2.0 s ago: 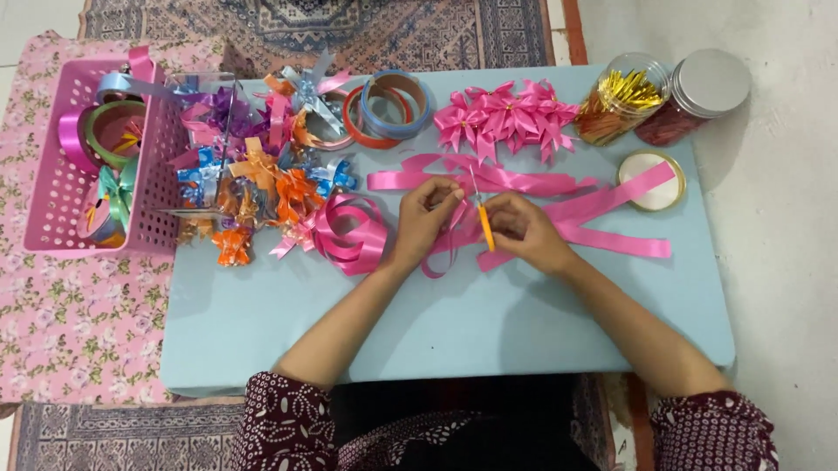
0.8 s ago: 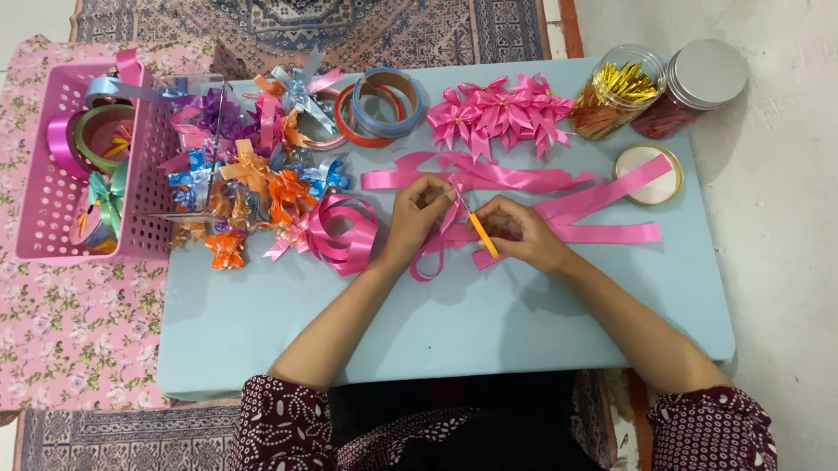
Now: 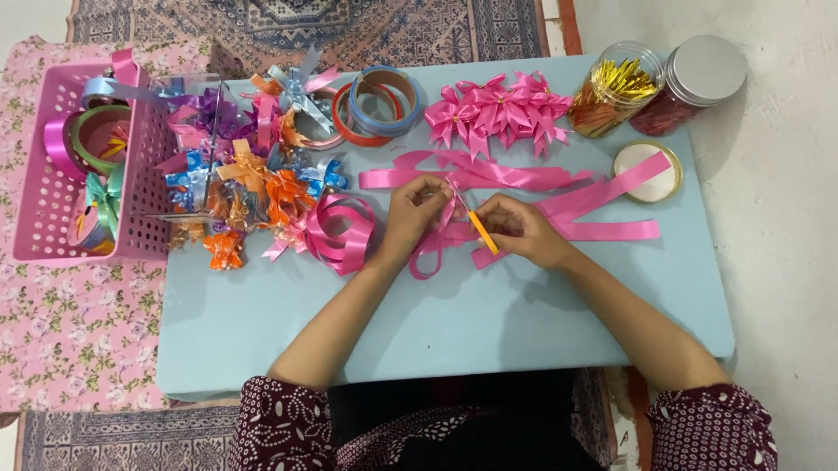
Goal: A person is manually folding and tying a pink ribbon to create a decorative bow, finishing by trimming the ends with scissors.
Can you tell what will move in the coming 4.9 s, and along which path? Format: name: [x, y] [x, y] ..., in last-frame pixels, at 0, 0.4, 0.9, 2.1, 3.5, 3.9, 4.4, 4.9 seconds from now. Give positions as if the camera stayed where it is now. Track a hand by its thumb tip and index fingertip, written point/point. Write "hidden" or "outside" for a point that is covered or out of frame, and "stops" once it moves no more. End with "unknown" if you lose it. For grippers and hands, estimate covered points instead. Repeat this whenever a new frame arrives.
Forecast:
orange-handled scissors: [475, 221] [475, 222] [475, 223] [475, 222] [455, 299] [462, 297] stops
pink satin ribbon strip: [437, 233] [441, 235] [442, 236] [439, 239] [445, 208] [460, 204] [478, 217] [492, 210]
left hand: [452, 193]/[451, 189] [451, 192]/[451, 188] [456, 193]/[455, 189] [458, 197]/[457, 194] [411, 166]/[410, 150] [450, 191]/[446, 176] [482, 225]/[482, 213] [484, 220]/[481, 212]
right hand: [481, 242]/[476, 223] [480, 243]/[475, 223] [478, 243]/[474, 220] [480, 244]/[475, 223] [463, 288]/[446, 283] [475, 241]/[480, 203] [478, 231]/[483, 213] [517, 190]/[520, 188]

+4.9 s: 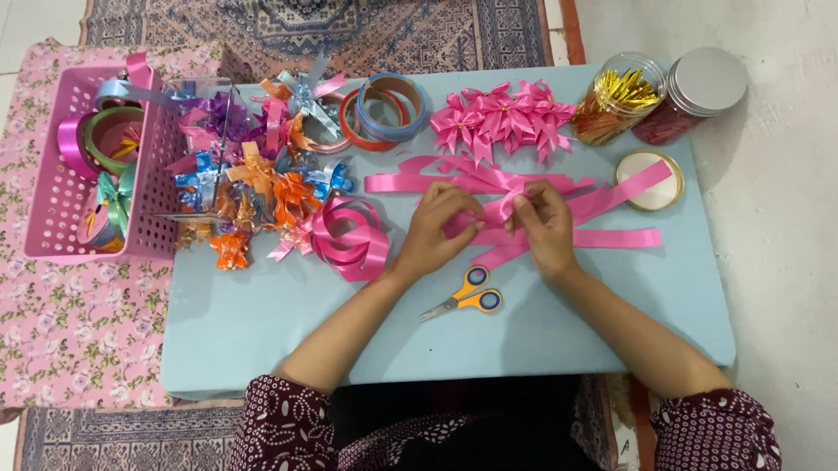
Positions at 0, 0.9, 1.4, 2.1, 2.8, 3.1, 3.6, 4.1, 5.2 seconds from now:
pink satin ribbon strip: [492, 213] [502, 197] [469, 212] [472, 192] [466, 208] [468, 200] [468, 190] [464, 195] [463, 197]
left hand: [484, 223]/[482, 215] [477, 236]/[480, 199] [465, 216]/[455, 209] [471, 221]/[458, 169] [460, 212]/[454, 203] [467, 209]/[461, 181] [467, 208]/[459, 200] [476, 221]/[470, 213] [471, 224]/[471, 210]
right hand: [517, 195]/[520, 193] [544, 181]/[548, 162] [494, 213]/[494, 195] [508, 207]/[506, 201] [487, 226]/[488, 225] [492, 214]/[495, 209] [482, 227]/[491, 225] [484, 226]/[493, 217] [486, 219]/[497, 183]

